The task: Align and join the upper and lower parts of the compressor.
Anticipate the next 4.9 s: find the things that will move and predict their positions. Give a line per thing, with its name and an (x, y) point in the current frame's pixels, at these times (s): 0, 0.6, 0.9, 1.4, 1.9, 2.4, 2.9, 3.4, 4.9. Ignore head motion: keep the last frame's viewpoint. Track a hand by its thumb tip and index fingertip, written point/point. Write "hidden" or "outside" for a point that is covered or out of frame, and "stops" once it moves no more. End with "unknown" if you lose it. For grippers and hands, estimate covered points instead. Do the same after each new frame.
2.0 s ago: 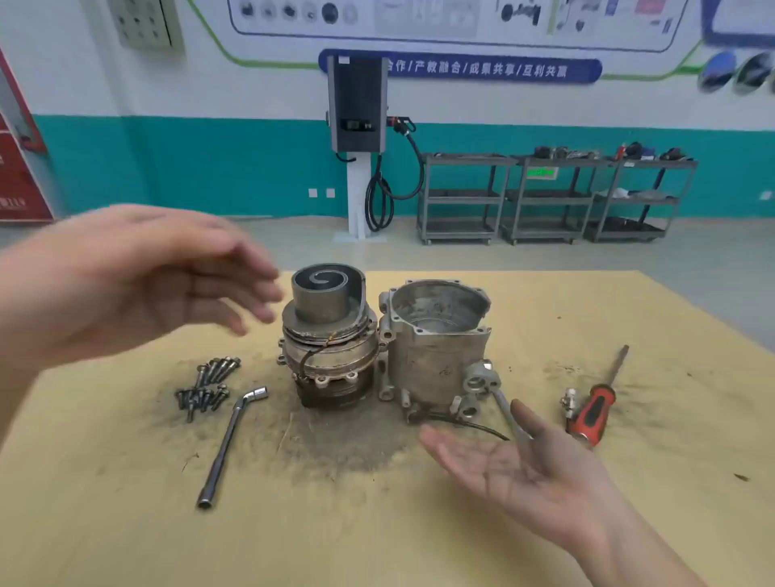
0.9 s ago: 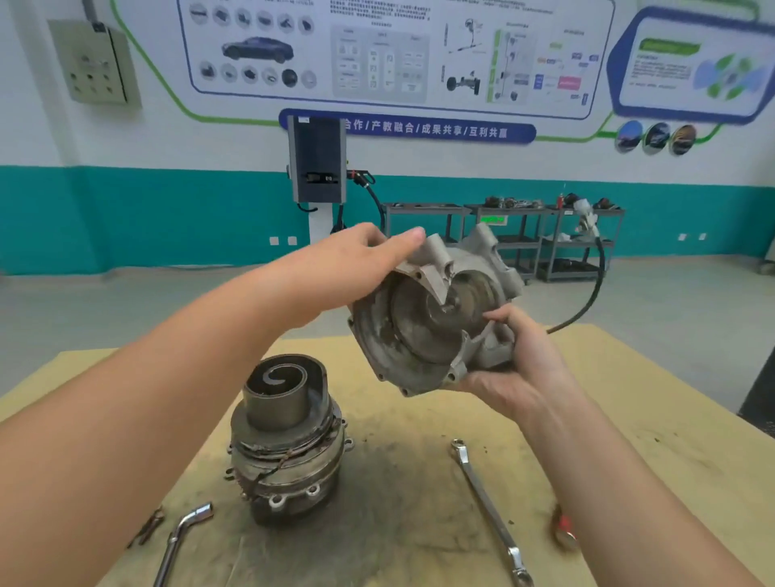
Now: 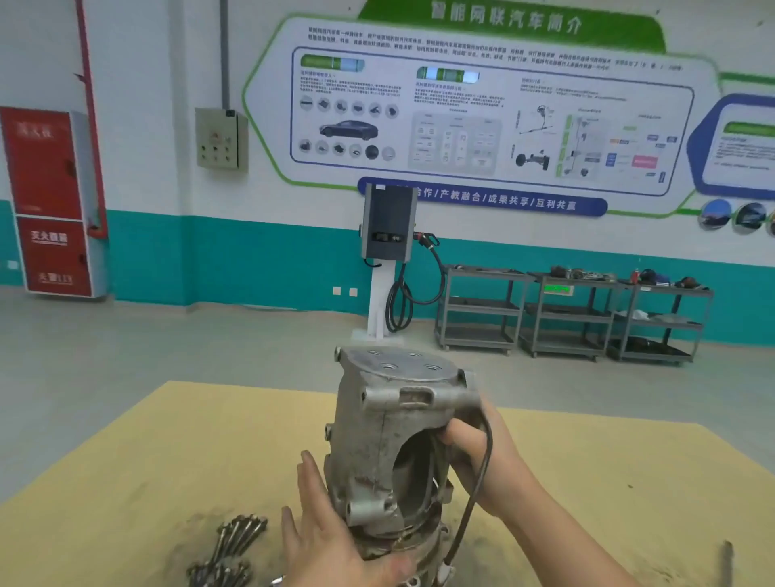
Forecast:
gray metal compressor housing: (397, 436) (396, 436) (390, 453) (396, 474) (390, 475) (392, 472) (396, 476) stops
right hand: (426, 426)/(421, 386) (427, 435)/(407, 388) (429, 443)/(398, 399) (473, 497)/(442, 444) (350, 507)/(465, 414) (383, 474)/(453, 423) (451, 449)/(434, 396) (445, 452)/(445, 402) (436, 454)/(429, 402)

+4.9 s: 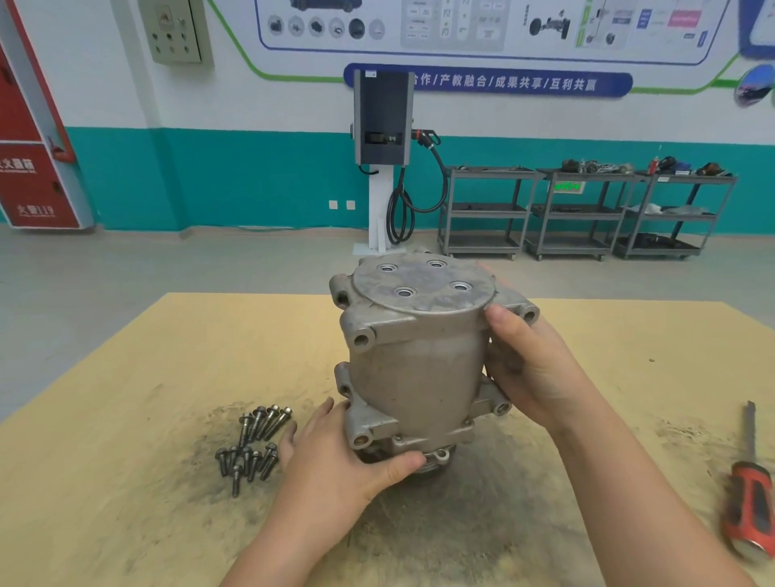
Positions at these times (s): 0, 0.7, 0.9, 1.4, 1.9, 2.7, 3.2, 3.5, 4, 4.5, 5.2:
compressor base with scroll and pulley: (424, 458) (424, 458) (424, 458) (424, 458) (405, 459) (410, 468) (410, 470) (410, 469) (393, 462) (392, 455) (408, 464)
left hand: (424, 457)/(392, 403) (394, 441)/(380, 394) (396, 438)/(376, 396) (410, 447)/(364, 450) (446, 469)/(353, 427) (414, 463)/(364, 399) (391, 459)/(360, 428) (394, 451)/(355, 404) (440, 462)/(365, 403) (439, 456)/(350, 375) (409, 461)/(377, 408)
right hand: (471, 319)/(451, 278) (461, 319)/(472, 277) (460, 320)/(476, 274) (471, 296)/(481, 256) (467, 301)/(480, 266) (454, 321)/(480, 279) (459, 319)/(474, 272) (452, 327)/(476, 282) (432, 326)/(476, 284) (446, 311)/(485, 263) (462, 293)/(480, 263)

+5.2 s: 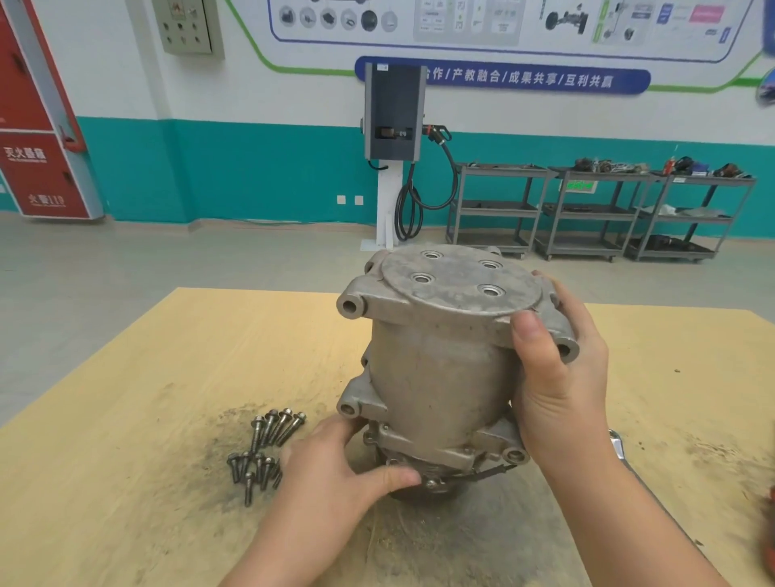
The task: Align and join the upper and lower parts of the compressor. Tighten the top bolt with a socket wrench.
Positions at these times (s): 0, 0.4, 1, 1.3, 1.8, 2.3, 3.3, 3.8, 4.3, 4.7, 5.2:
gray metal compressor housing: (448, 361) (440, 363) (435, 368) (434, 360) (433, 367) (433, 365) (439, 365) (449, 368) stops
L-shaped socket wrench: (297, 540) (297, 540) (297, 540) (297, 540) (297, 540) (297, 540) (297, 540) (297, 540) (307, 538) (402, 580) (473, 534)
dark steel bolt: hidden hidden hidden hidden hidden hidden hidden hidden hidden (218, 387) (248, 394)
left hand: (437, 481)/(400, 419) (421, 512)/(381, 406) (434, 485)/(383, 416) (435, 532)/(396, 415) (396, 455)/(367, 497) (385, 449)/(372, 496) (433, 480)/(412, 500) (325, 498)/(270, 523) (335, 537)/(302, 580) (224, 397)/(242, 391) (241, 376)/(249, 385)
right hand: (504, 304)/(514, 270) (499, 335)/(523, 281) (484, 344)/(521, 292) (402, 378)/(537, 305) (545, 285)/(522, 294) (537, 283)/(494, 314) (536, 280)/(507, 310) (600, 266)/(593, 276) (348, 539)/(339, 583) (400, 510)/(367, 556) (420, 518)/(405, 510)

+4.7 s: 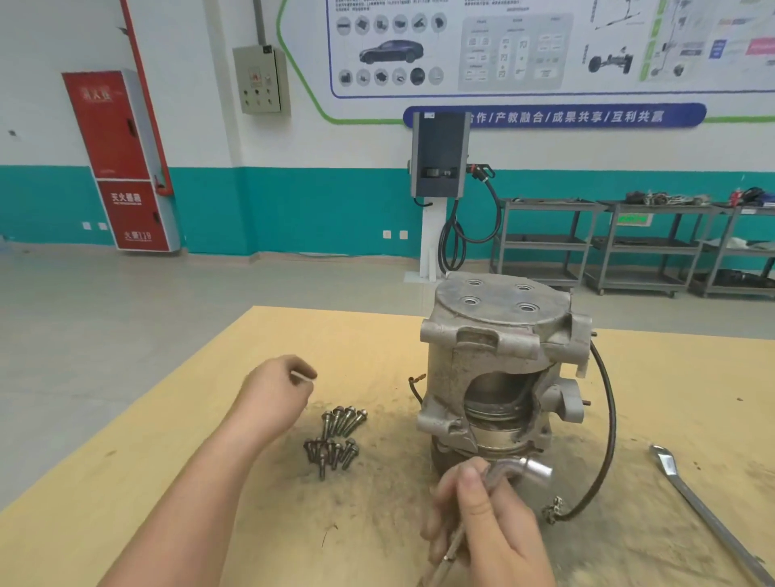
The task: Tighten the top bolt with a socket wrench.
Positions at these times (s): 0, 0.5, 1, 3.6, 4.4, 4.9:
L-shaped socket wrench: (460, 533) (524, 476) (640, 172) hidden (633, 221) (629, 215)
dark steel bolt: (302, 378) (323, 387) (469, 287) hidden (600, 331) (604, 331)
left hand: (306, 386)/(319, 383) (318, 372)/(325, 379) (463, 268)/(463, 271) unknown
right hand: (460, 464)/(433, 504) (480, 454)/(468, 448) (655, 109)/(642, 121) unknown

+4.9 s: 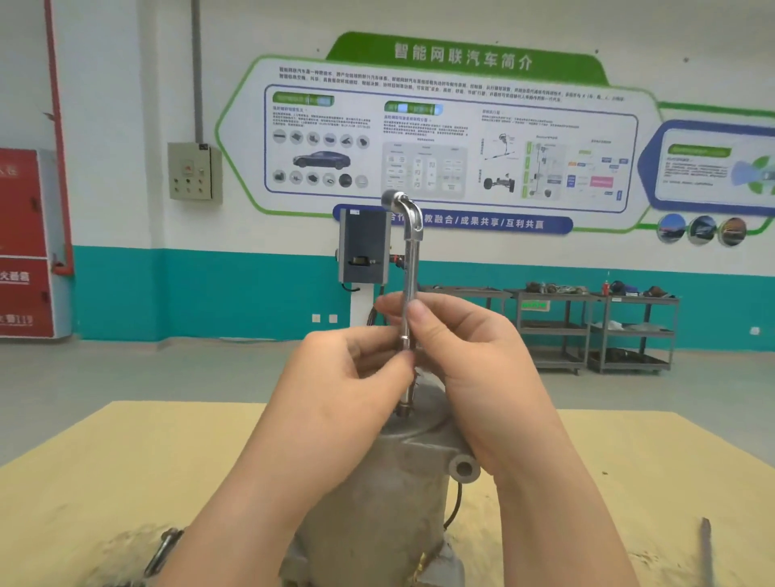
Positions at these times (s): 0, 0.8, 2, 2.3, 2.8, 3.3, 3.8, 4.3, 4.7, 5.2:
left hand: (424, 354)/(442, 337) (427, 354)/(416, 349) (455, 356)/(422, 346) (423, 356)/(410, 356) (423, 355)/(422, 354) (438, 359)/(432, 351) (446, 354)/(438, 348) (451, 370)/(438, 359) (438, 369)/(435, 350) (421, 363)/(424, 363)
right hand: (404, 308)/(381, 308) (420, 291)/(398, 285) (398, 306)/(403, 296) (401, 304)/(399, 285) (399, 311)/(402, 288) (395, 310)/(405, 289) (392, 315)/(407, 294) (388, 308)/(398, 299) (391, 311)/(409, 301) (409, 306)/(400, 293)

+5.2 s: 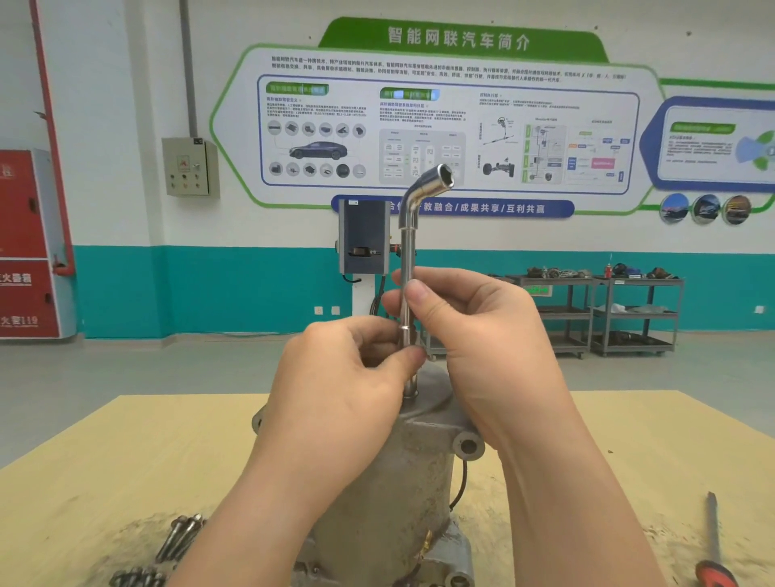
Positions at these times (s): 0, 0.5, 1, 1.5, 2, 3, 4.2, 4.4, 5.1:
L-shaped socket wrench: (407, 284) (402, 285) (394, 281) (453, 251) (447, 291) (430, 283) (378, 267) (366, 270) (366, 280)
dark steel bolt: hidden hidden hidden (396, 392) (415, 379) stops
dark steel bolt: hidden hidden hidden hidden hidden (360, 360) (355, 390) stops
left hand: (421, 345)/(424, 345) (382, 145)/(397, 168) (455, 100)/(437, 178) (316, 362)/(339, 347) (223, 517)/(238, 504) (375, 333)/(375, 319) (368, 330)/(369, 339) (389, 350)/(377, 341) (381, 337)/(395, 328)
right hand: (407, 286)/(397, 274) (397, 314)/(389, 296) (385, 293)/(357, 295) (435, 251)/(424, 238) (438, 282)/(427, 275) (419, 265)/(406, 262) (367, 272)/(341, 266) (363, 289)/(331, 289) (364, 298)/(337, 295)

